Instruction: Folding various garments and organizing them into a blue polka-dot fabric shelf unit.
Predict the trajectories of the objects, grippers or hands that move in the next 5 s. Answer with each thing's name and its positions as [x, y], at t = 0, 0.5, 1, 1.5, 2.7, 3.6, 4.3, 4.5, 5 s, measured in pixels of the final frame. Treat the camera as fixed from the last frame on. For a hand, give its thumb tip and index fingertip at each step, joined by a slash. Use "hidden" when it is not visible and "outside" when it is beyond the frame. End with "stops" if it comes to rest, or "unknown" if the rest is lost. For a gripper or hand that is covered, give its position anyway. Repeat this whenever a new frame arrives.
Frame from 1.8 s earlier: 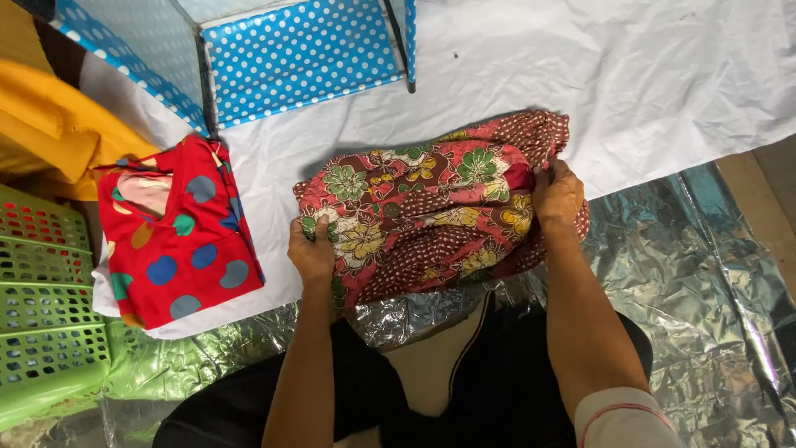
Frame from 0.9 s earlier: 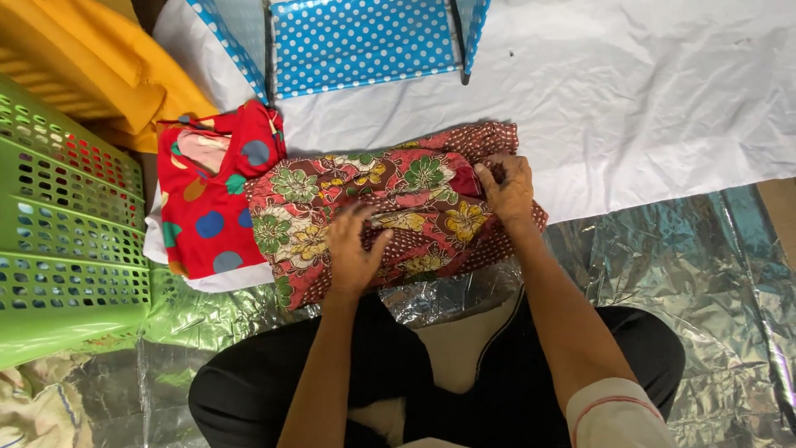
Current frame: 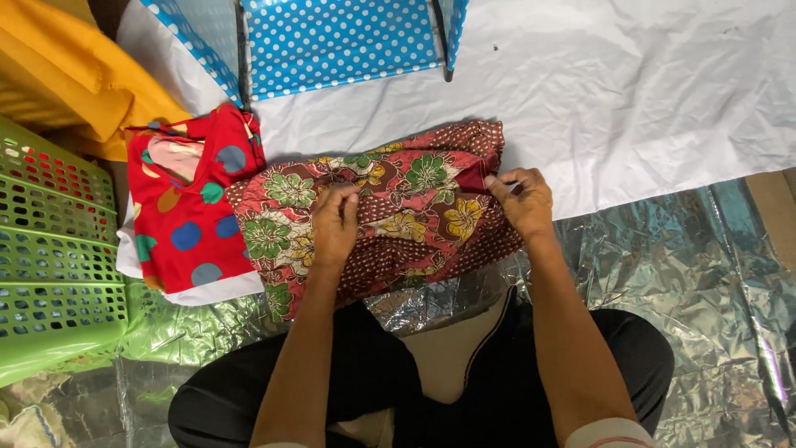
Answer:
floral batik shirt: [379, 217] [376, 214] [380, 211] [380, 213] [393, 207] [405, 218] [404, 221] [405, 225] [405, 219]
left hand: [351, 197]/[359, 190] [369, 165]/[360, 166] [394, 158]/[374, 167] [405, 169]/[389, 159] [438, 135]/[428, 127] [306, 224]/[269, 214] [324, 275]/[299, 261] [315, 252]/[277, 239] [379, 192]/[357, 166]
right hand: [489, 181]/[502, 181] [481, 211]/[493, 205] [476, 209]/[487, 201] [474, 220]/[481, 228] [528, 207]/[528, 213] [495, 235]/[546, 237] [461, 253]/[505, 254] [463, 258]/[493, 268] [433, 254]/[462, 266]

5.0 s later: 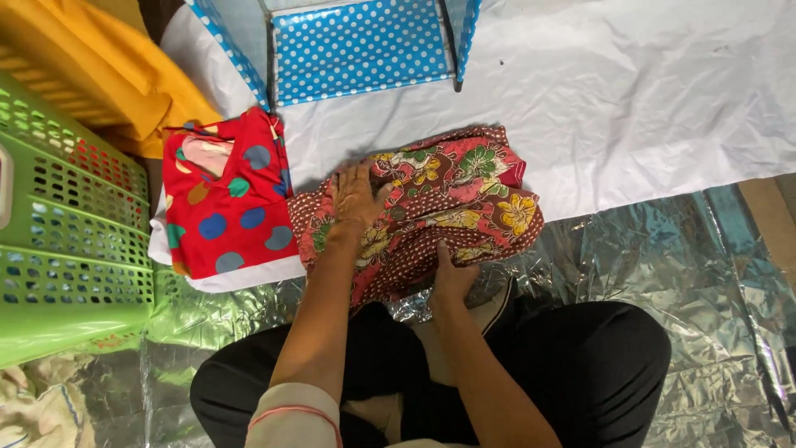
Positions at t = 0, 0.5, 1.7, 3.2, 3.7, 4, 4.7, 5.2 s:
floral batik shirt: [414, 212] [414, 214] [385, 217] stops
left hand: [391, 186]/[371, 162] [420, 179]/[401, 165] [356, 265]/[334, 251] [359, 212]/[355, 201] [367, 220]/[357, 214] [360, 214]/[359, 217] [347, 194]/[343, 202] [340, 195]/[343, 181]
right hand: [440, 243]/[468, 257] [440, 241]/[450, 246] [429, 247]/[439, 237] [393, 204]/[395, 202] [375, 217]/[397, 207] [389, 204]/[394, 200] [423, 179]/[425, 181] [419, 176]/[424, 165]

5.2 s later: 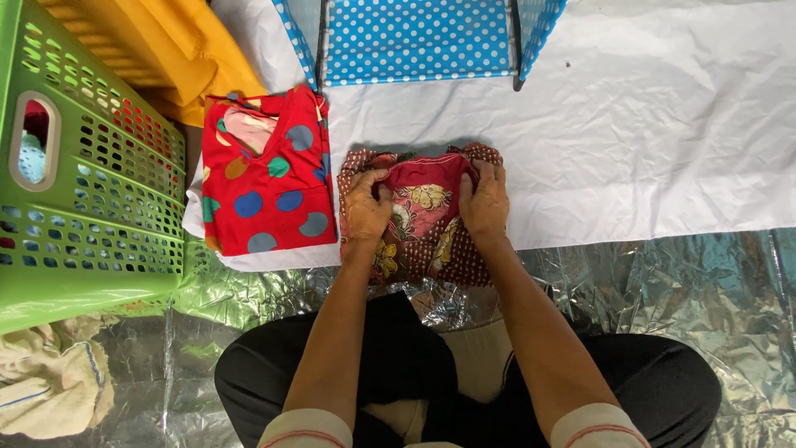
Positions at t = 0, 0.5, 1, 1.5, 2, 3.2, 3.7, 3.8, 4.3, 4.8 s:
floral batik shirt: [420, 214] [420, 214] [424, 212] [423, 216] [423, 217] [423, 217] [423, 216] [422, 218] [458, 175] [523, 140]
left hand: [381, 186]/[387, 172] [380, 160]/[385, 175] [361, 169]/[357, 156] [392, 209]/[381, 182] [384, 196]/[359, 184] [380, 240]/[353, 211] [382, 246]/[357, 241] [381, 244]/[361, 241] [395, 188]/[382, 176] [461, 174]/[438, 152]
right hand: [468, 177]/[475, 165] [471, 160]/[471, 164] [485, 166]/[483, 160] [452, 201]/[465, 174] [467, 188]/[484, 187] [480, 219]/[505, 206] [465, 233]/[498, 233] [458, 238]/[480, 233] [519, 178]/[522, 155] [568, 168]/[596, 159]

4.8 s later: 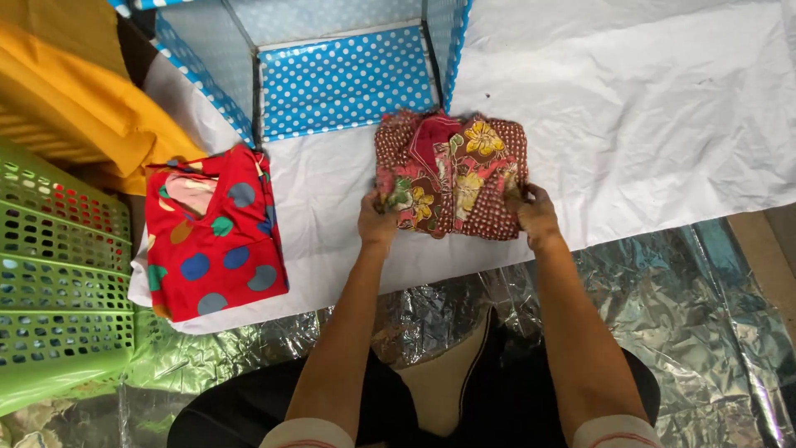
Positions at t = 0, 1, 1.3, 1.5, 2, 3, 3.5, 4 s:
left hand: [401, 212]/[378, 193] [429, 220]/[428, 214] [425, 225]/[434, 211] [418, 227]/[425, 208] [390, 257]/[394, 237] [221, 303]/[186, 303] [208, 301]/[169, 312] [196, 305]/[178, 307]
right hand: [495, 195]/[521, 183] [464, 202]/[467, 202] [455, 214]/[452, 206] [457, 219]/[454, 206] [451, 242]/[457, 225] [292, 275]/[304, 259] [271, 264]/[300, 255] [277, 255]/[293, 249]

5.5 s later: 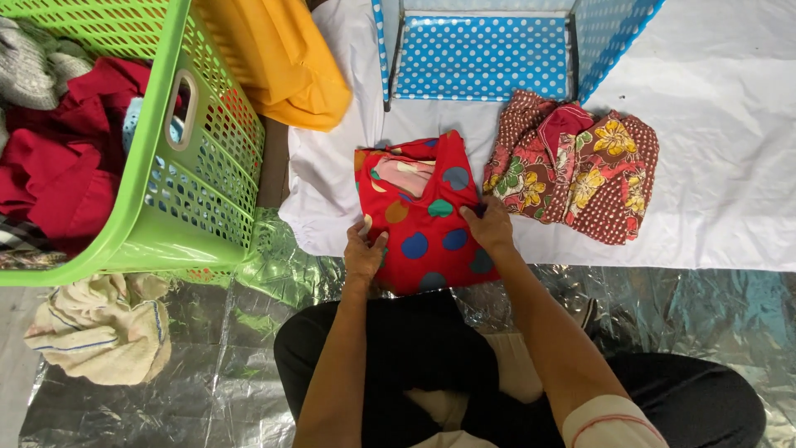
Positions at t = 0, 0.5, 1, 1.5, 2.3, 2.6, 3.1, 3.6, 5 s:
red top with multicolored dots: [427, 215] [424, 214] [429, 212] [426, 177] [431, 218] [434, 219] [435, 217] [426, 211] [418, 211]
left hand: [385, 234]/[361, 224] [404, 211]/[380, 212] [392, 187]/[389, 195] [389, 184]/[382, 189] [392, 212]/[370, 190] [428, 205]/[422, 190] [408, 185]/[400, 187] [369, 182]/[365, 186] [418, 224]/[394, 195]
right hand: [462, 206]/[482, 200] [448, 193]/[467, 195] [458, 168]/[480, 159] [478, 178]/[486, 169] [476, 189]/[487, 185] [467, 183]/[474, 180] [459, 179]/[473, 176] [463, 174]/[469, 172] [439, 207]/[448, 181]

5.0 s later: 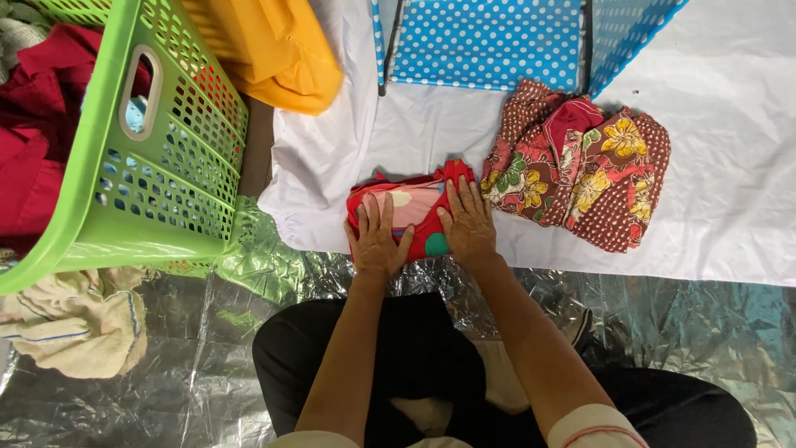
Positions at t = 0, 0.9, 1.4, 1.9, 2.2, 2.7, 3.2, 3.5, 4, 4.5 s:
red top with multicolored dots: [414, 215] [422, 226] [421, 225] [422, 222] [414, 215] [413, 215] [418, 216] [416, 215] [397, 204] [348, 192]
left hand: [413, 229]/[389, 195] [390, 196]/[396, 193] [381, 197]/[399, 202] [378, 200]/[392, 192] [391, 209]/[385, 183] [409, 217]/[391, 192] [380, 229]/[348, 209] [380, 233]/[343, 227] [369, 208]/[361, 212] [331, 210]/[304, 188]
right hand: [437, 210]/[448, 182] [447, 180]/[451, 182] [447, 187]/[449, 184] [449, 174]/[450, 168] [442, 201]/[449, 175] [428, 209]/[435, 184] [465, 214]/[485, 198] [464, 210]/[486, 207] [435, 194]/[448, 191] [405, 192]/[407, 167]

